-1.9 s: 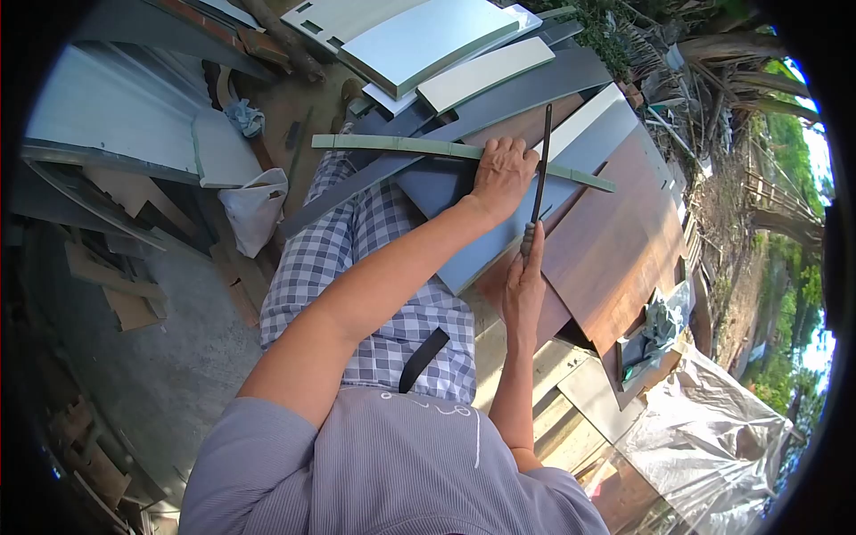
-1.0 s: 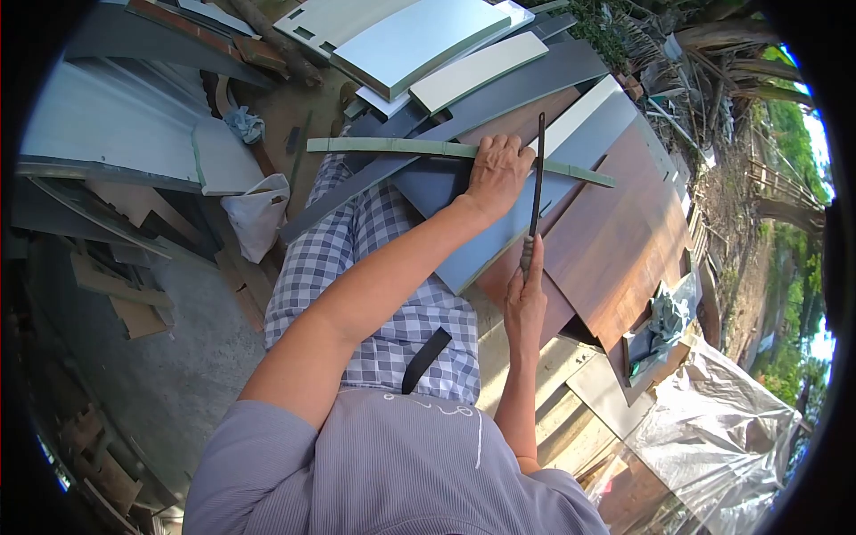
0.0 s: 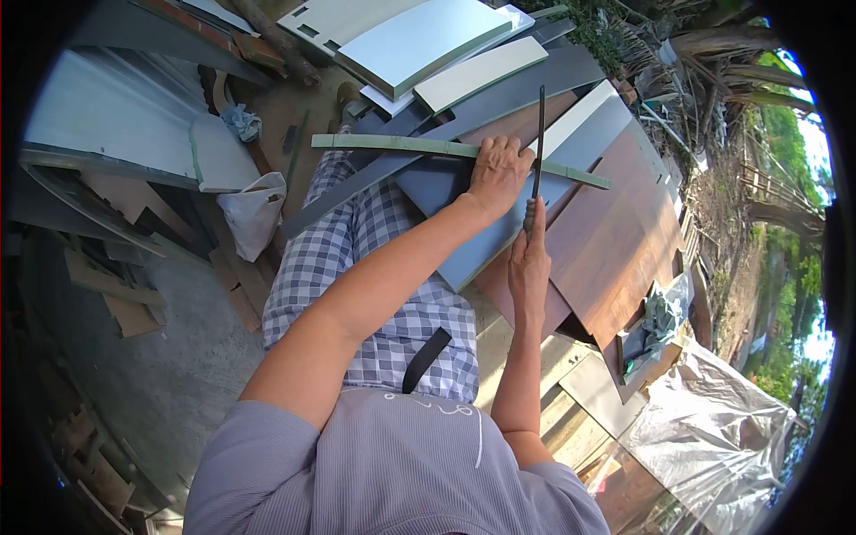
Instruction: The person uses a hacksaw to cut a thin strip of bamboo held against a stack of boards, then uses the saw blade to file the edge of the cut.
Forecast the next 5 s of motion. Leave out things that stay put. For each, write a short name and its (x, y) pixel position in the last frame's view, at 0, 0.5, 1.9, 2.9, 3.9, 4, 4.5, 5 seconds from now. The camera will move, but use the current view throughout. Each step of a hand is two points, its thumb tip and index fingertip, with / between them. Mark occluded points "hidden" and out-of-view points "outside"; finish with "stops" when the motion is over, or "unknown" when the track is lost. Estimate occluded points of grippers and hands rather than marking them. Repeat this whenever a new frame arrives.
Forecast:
hacksaw blade with wrapped handle: (538, 167) (532, 215) (535, 193) (539, 157) (535, 186) (532, 204) (538, 155) (536, 178)
right hand: (523, 234)/(542, 199) (515, 287)/(536, 253) (520, 260)/(542, 226) (524, 227)/(546, 192) (521, 256)/(544, 223) (512, 278)/(533, 245) (524, 222)/(545, 188) (520, 250)/(540, 215)

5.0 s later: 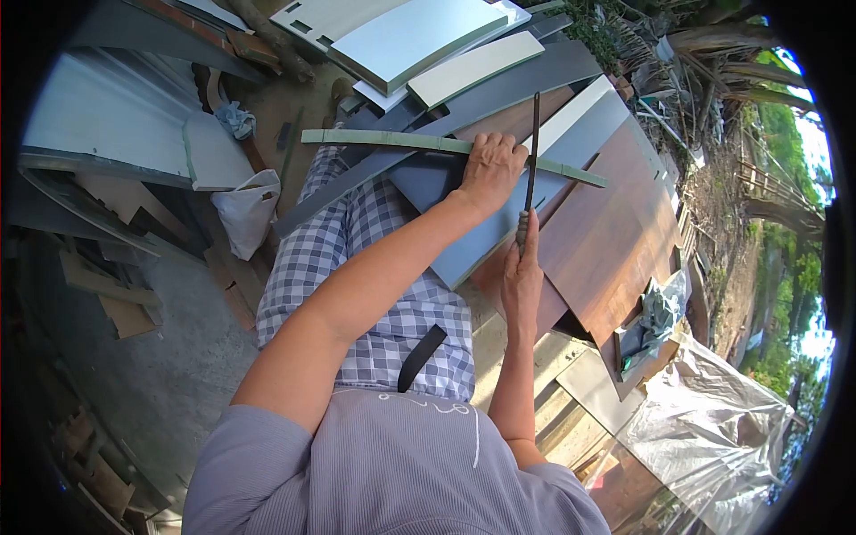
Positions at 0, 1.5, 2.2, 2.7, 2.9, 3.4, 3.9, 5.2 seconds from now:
hacksaw blade with wrapped handle: (532, 174) (531, 182) (529, 197) (533, 158) (528, 200) (535, 148) (529, 192) (533, 146)
right hand: (516, 247)/(537, 211) (510, 256)/(531, 222) (511, 273)/(529, 237) (516, 225)/(539, 192) (508, 272)/(532, 238) (519, 215)/(539, 183) (508, 266)/(526, 234) (525, 216)/(546, 181)

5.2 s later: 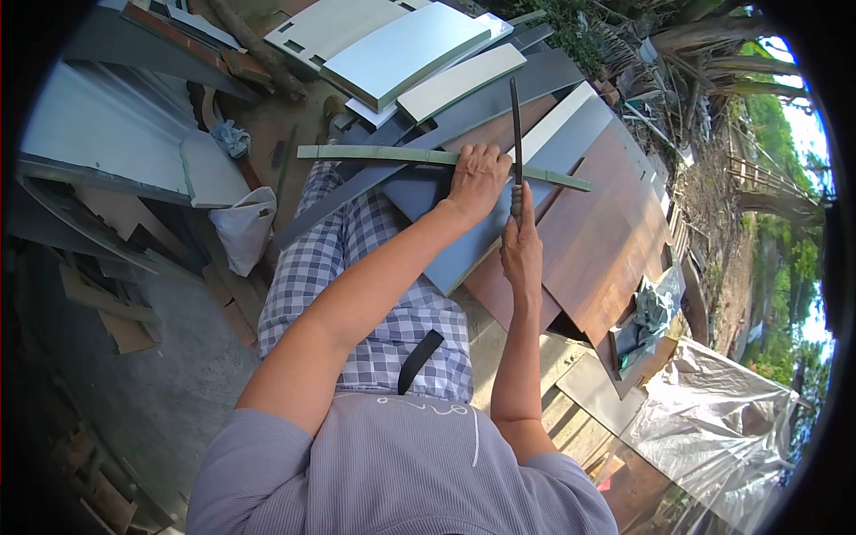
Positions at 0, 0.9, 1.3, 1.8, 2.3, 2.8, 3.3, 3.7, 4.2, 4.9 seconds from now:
hacksaw blade with wrapped handle: (518, 154) (518, 191) (530, 163) (521, 186) (517, 182) (517, 191) (533, 178) (517, 186) (516, 168) (515, 162)
right hand: (513, 221)/(531, 187) (501, 260)/(523, 228) (508, 231)/(528, 199) (503, 256)/(523, 225) (506, 249)/(525, 219) (502, 260)/(524, 229) (514, 247)/(537, 218) (505, 254)/(523, 223) (507, 236)/(526, 205) (503, 232)/(522, 197)

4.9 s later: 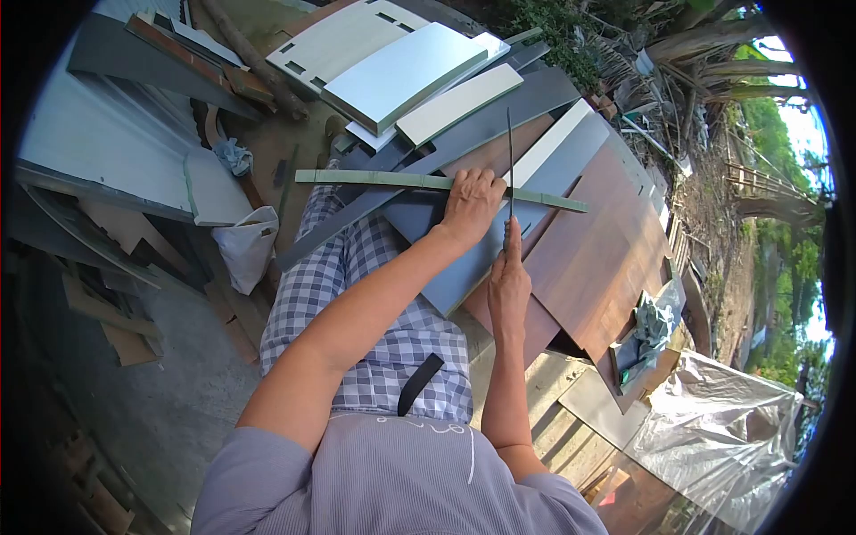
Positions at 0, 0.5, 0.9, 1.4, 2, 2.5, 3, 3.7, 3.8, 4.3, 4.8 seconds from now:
long thin green-edged strip: (439, 182) (442, 183) (438, 183) (434, 165) stops
hacksaw blade with wrapped handle: (512, 185) (511, 212) (516, 167) (506, 165) (502, 166) (499, 210) (499, 210) (499, 209) (497, 227) (501, 166) (492, 202)
left hand: (495, 195)/(498, 189) (494, 196)/(497, 189) (495, 195)/(496, 191) (485, 182)/(485, 175) stops
right hand: (501, 254)/(519, 219) (497, 286)/(513, 249) (503, 237)/(522, 201) (491, 232)/(514, 198) (490, 233)/(508, 196) (483, 287)/(501, 250) (487, 282)/(506, 246) (488, 282)/(506, 246) (484, 301)/(502, 265) (493, 228)/(513, 191) (476, 276)/(493, 239)

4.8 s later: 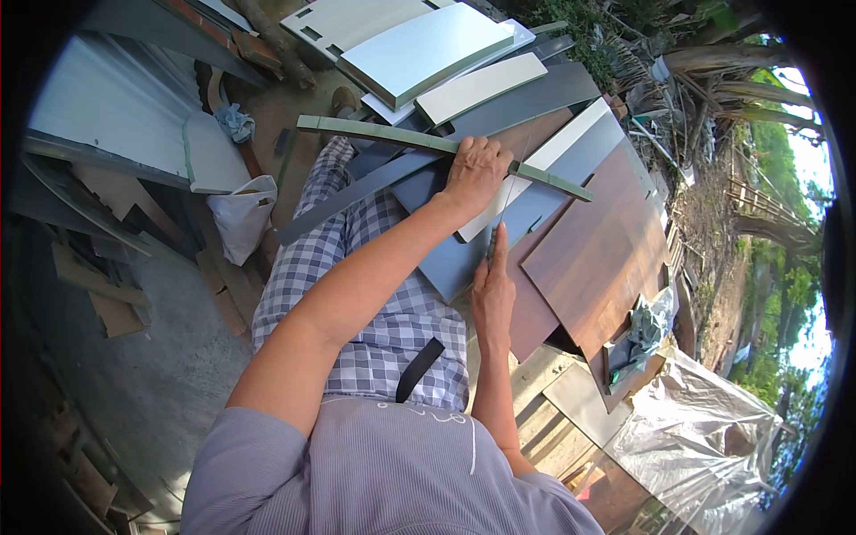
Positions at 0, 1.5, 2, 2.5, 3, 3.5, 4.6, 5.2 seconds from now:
hacksaw blade with wrapped handle: (508, 191) (519, 166) (511, 209) (519, 175) (550, 193) (564, 205) (533, 207) (536, 193)
left hand: (498, 165)/(500, 163) (500, 171)/(501, 163) (501, 171)/(501, 164) (499, 170)/(500, 164) (494, 177)/(500, 167) (500, 188)/(511, 171) (525, 184)/(522, 180) (520, 186)/(522, 176)
right hand: (485, 265)/(505, 229) (501, 231)/(523, 195) (490, 284)/(512, 248) (496, 240)/(522, 207) (511, 269)/(543, 242) (523, 273)/(553, 249) (509, 276)/(531, 249) (516, 259)/(537, 230)

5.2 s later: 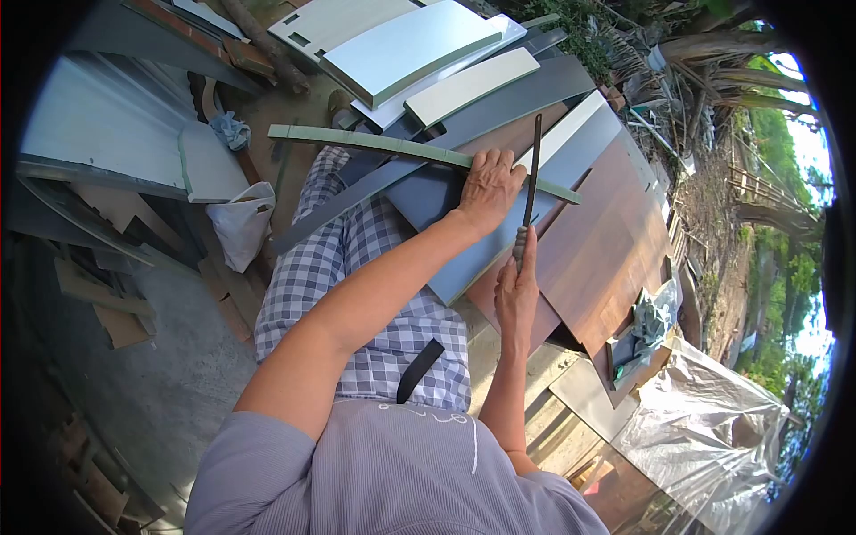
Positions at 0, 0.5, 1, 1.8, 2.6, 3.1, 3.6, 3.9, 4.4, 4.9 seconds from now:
hacksaw blade with wrapped handle: (531, 191) (526, 229) (533, 168) (533, 165) (533, 167) (526, 204) (527, 197) (526, 204) (525, 206) (517, 210)
left hand: (515, 184)/(517, 174) (514, 184)/(516, 177) (512, 181)/(515, 179) (512, 183)/(514, 178) (513, 184)/(515, 177) (512, 184)/(514, 176) (511, 186)/(513, 180) (509, 186)/(511, 180) (511, 185)/(512, 179) (503, 167)/(507, 164)
right hand: (514, 259)/(533, 229) (509, 302)/(529, 269) (520, 234)/(538, 201) (518, 233)/(536, 202) (517, 230)/(538, 199) (508, 274)/(529, 241) (508, 266)/(531, 234) (507, 273)/(529, 240) (503, 276)/(524, 244) (497, 282)/(517, 249)

